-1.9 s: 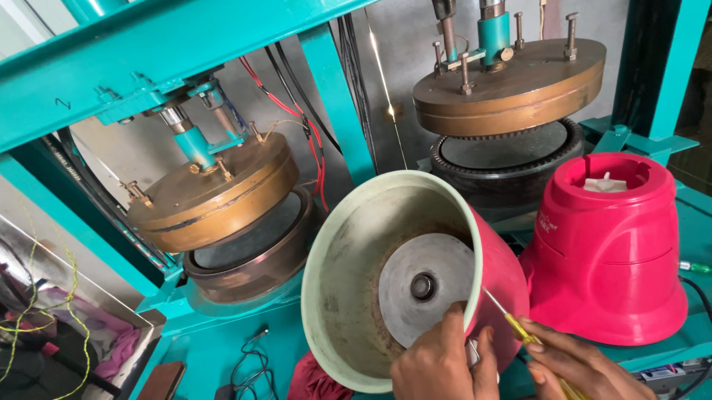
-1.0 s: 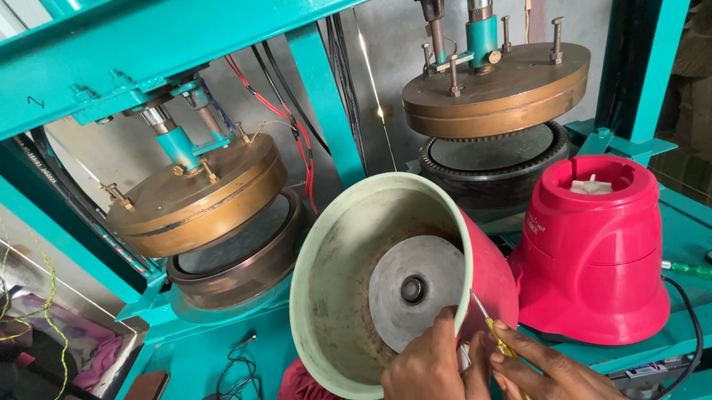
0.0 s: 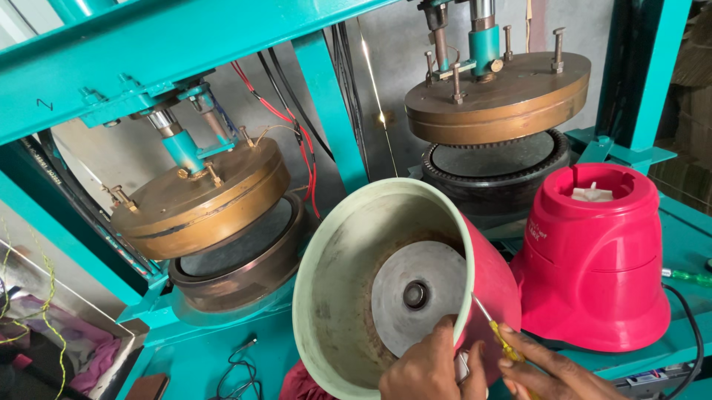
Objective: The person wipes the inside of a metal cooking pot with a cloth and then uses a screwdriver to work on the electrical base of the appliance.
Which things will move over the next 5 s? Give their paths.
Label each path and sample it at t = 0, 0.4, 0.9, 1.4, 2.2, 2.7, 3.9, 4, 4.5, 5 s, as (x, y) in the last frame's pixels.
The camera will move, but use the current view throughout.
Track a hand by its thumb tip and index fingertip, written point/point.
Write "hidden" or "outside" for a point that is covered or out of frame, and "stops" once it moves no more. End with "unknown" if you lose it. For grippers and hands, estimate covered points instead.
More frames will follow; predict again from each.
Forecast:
yellow-handled screwdriver: (508, 347) (504, 351) (516, 343) (511, 287) (502, 383) (506, 346) (516, 354) (525, 362) (551, 373) (567, 374)
left hand: (478, 350)/(449, 315) (475, 350)/(450, 315) (476, 349)/(446, 315) (481, 342)/(450, 313) (475, 345)/(450, 318) (475, 345)/(447, 316) (479, 343)/(451, 317) (478, 346)/(449, 318) (499, 329)/(468, 305) (540, 300)/(496, 273)
right hand: (514, 372)/(516, 359) (510, 380)/(509, 365) (505, 353)/(514, 340) (494, 285)/(498, 271) outside/(499, 374) (508, 369)/(498, 349) (515, 369)/(514, 364) (519, 367)/(519, 362) (541, 382)/(544, 380) (558, 377)/(562, 375)

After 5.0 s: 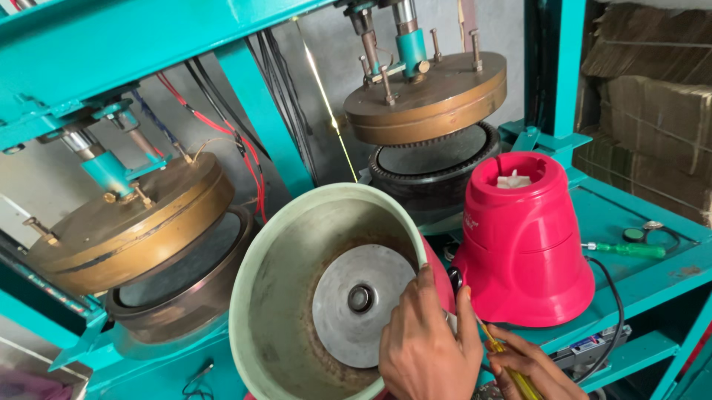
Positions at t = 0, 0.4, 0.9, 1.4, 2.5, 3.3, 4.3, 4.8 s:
yellow-handled screwdriver: (501, 352) (510, 347) (486, 349) (478, 367) (456, 380) (465, 368) (468, 361) (468, 363)
left hand: (462, 287)/(421, 265) (433, 350)/(387, 314) (424, 355)/(379, 334) (431, 367)/(386, 343) (428, 365)/(386, 336) (429, 361)/(385, 336) (425, 355)/(380, 334) (426, 353)/(380, 335)
right hand: (493, 356)/(496, 354) (509, 351)/(519, 337) (493, 368)/(492, 343) (482, 379)/(471, 350) (468, 376)/(460, 348) (471, 378)/(463, 352) (477, 377)/(468, 353) (485, 388)/(473, 359)

